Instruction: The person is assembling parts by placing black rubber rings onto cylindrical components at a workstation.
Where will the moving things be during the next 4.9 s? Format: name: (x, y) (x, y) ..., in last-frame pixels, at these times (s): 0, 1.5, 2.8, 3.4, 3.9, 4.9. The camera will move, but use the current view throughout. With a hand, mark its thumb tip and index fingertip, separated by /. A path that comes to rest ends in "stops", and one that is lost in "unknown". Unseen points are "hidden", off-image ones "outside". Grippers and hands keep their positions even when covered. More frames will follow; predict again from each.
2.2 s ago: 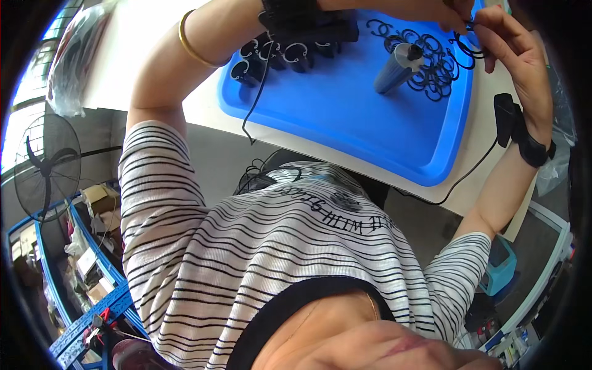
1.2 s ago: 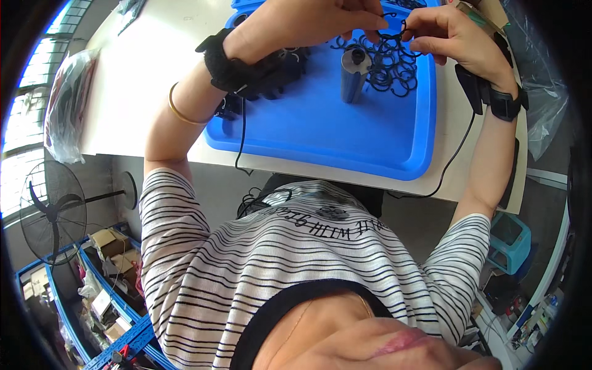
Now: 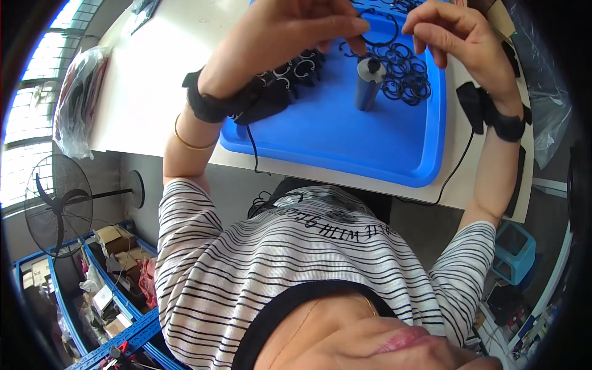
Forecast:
black split ring: (378, 28) (393, 66) (382, 63) (377, 65) (376, 68) (374, 69)
left hand: (363, 25)/(356, 32) (350, 59)/(362, 59) (372, 75)/(379, 23) (360, 78)/(393, 53) (358, 79)/(392, 60) (359, 81)/(383, 59)
right hand: (414, 32)/(408, 32) (401, 46)/(391, 49) (403, 47)/(397, 49) (434, 21)/(443, 36) (428, 30)/(432, 37) (409, 59)/(402, 48)

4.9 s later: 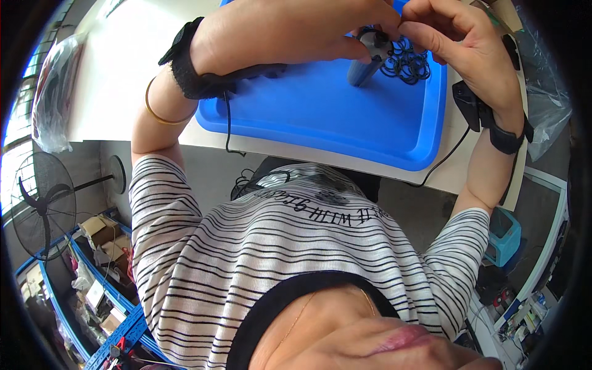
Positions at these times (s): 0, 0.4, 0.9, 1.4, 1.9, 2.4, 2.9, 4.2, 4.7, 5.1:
black split ring: (374, 43) (375, 44) (372, 51) (346, 81) stops
black split ring: hidden hidden hidden hidden hidden hidden hidden hidden (383, 45) (392, 31)
left hand: (358, 55)/(386, 34) (362, 52)/(395, 26) (360, 58)/(394, 23) (307, 92)/(327, 49) (292, 130)/(295, 102) (300, 124)/(307, 92) (214, 78)/(209, 45) outside outside (338, 0)/outside
right hand: (427, 38)/(418, 25) (405, 46)/(401, 34) (404, 42)/(399, 32) (385, 60)/(380, 26) (372, 80)/(370, 48) (376, 66)/(367, 31) (397, 41)/(380, 19) (372, 41)/(369, 29) (389, 42)/(383, 32) (400, 27)/(397, 23)

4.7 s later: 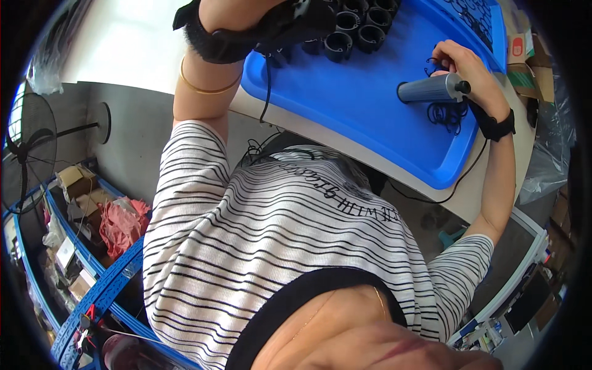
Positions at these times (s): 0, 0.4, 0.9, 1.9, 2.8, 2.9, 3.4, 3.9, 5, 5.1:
black split ring: (435, 67) (452, 61) (454, 66) (480, 82) (476, 68) (474, 67) (479, 69) (484, 64) (472, 80) (475, 83)
left hand: outside (462, 41)/(465, 24) (457, 59)/(459, 41) (455, 61)/(456, 50) (467, 49)/(456, 53) (472, 55)/(462, 59) (472, 49)/(462, 56) (486, 77)/(485, 73) (464, 96)/(504, 82) (468, 100)/(509, 88)
right hand: (441, 66)/(439, 56) (462, 62)/(459, 57) (464, 79)/(465, 70) (481, 73)/(483, 72) (500, 76)/(489, 65) (496, 75)/(485, 62) (499, 76)/(488, 60) (500, 71)/(490, 51) (499, 75)/(485, 71) (502, 75)/(489, 72)

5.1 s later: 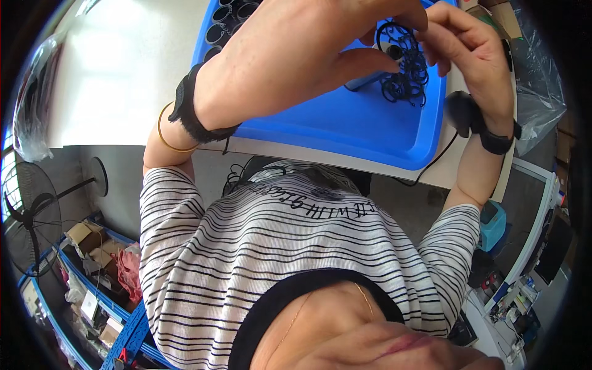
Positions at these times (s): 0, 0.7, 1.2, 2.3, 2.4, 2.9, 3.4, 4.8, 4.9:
black split ring: (396, 43) (385, 56) (382, 56) (378, 62) (375, 65) hidden hidden hidden hidden
black split ring: hidden hidden hidden hidden hidden (432, 34) (409, 37) (411, 32) (409, 25)
left hand: (397, 65)/(439, 28) (382, 78)/(405, 27) (375, 74)/(396, 28) (370, 77)/(409, 39) (370, 78)/(408, 38) (385, 53)/(408, 10) (391, 58)/(414, 13) (400, 55)/(442, 11) (394, 50)/(432, 5)
right hand: (433, 19)/(418, 22) (475, 66)/(464, 52) (396, 59)/(391, 33) (383, 71)/(377, 41) (385, 65)/(378, 40) (429, 26)/(436, 21) (412, 32)/(420, 10) (436, 47)/(421, 27) (441, 41)/(427, 25)

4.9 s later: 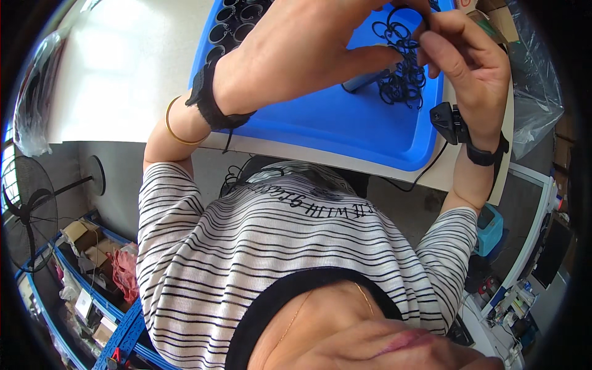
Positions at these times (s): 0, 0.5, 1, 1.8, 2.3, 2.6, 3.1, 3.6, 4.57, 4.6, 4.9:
black split ring: (406, 28) (411, 32) (403, 33) (382, 55) (380, 56) (380, 56) (381, 57) (380, 57) (432, 43) (444, 31) hidden
left hand: (391, 51)/(428, 7) (386, 44)/(419, 5) (387, 52)/(415, 6) (381, 74)/(378, 30) (376, 75)/(378, 33) (374, 75)/(381, 35) (375, 74)/(383, 36) (375, 75)/(382, 36) (369, 78)/(401, 17) (368, 74)/(405, 19) (355, 81)/(404, 26)
right hand: (437, 43)/(424, 28) (503, 70)/(485, 65) (455, 37)/(442, 37) (480, 46)/(465, 43) (419, 22)/(416, 24) (424, 34)/(422, 35) (406, 60)/(401, 54) (403, 59)/(400, 54) (442, 30)/(439, 32) (455, 20)/(450, 22) (504, 9)/(490, 1)

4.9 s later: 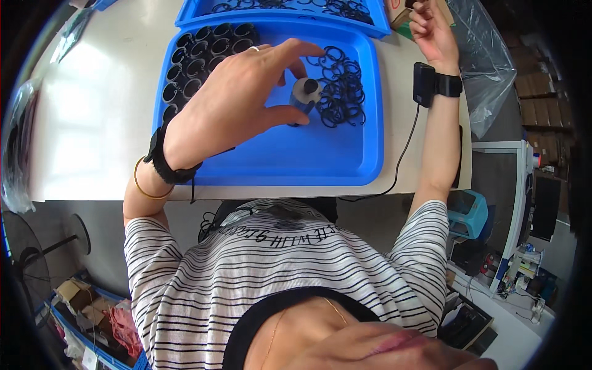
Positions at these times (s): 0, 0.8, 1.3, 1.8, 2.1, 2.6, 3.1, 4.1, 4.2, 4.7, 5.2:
black split ring: hidden (330, 64) (357, 62) (340, 77) (338, 50) (325, 71) (320, 72) (333, 79) (335, 79) (320, 68) (315, 67)
left hand: (293, 117)/(325, 54) (300, 105)/(307, 43) (303, 87)/(305, 50) (320, 79)/(312, 76) (314, 66)/(314, 45) (312, 96)/(337, 46) (313, 91)/(325, 47) (317, 77)/(318, 68) (315, 77)/(318, 68) (312, 87)/(336, 38) (314, 85)/(343, 32)
right hand: outside (339, 85)/(338, 68) (360, 51)/(359, 45) (363, 55)/(351, 44) (367, 52)/(351, 46) (354, 57)/(345, 62) (347, 58)/(332, 58) (357, 64)/(344, 60) (352, 68)/(340, 64) (394, 61)/(374, 60) (392, 58)/(371, 59)

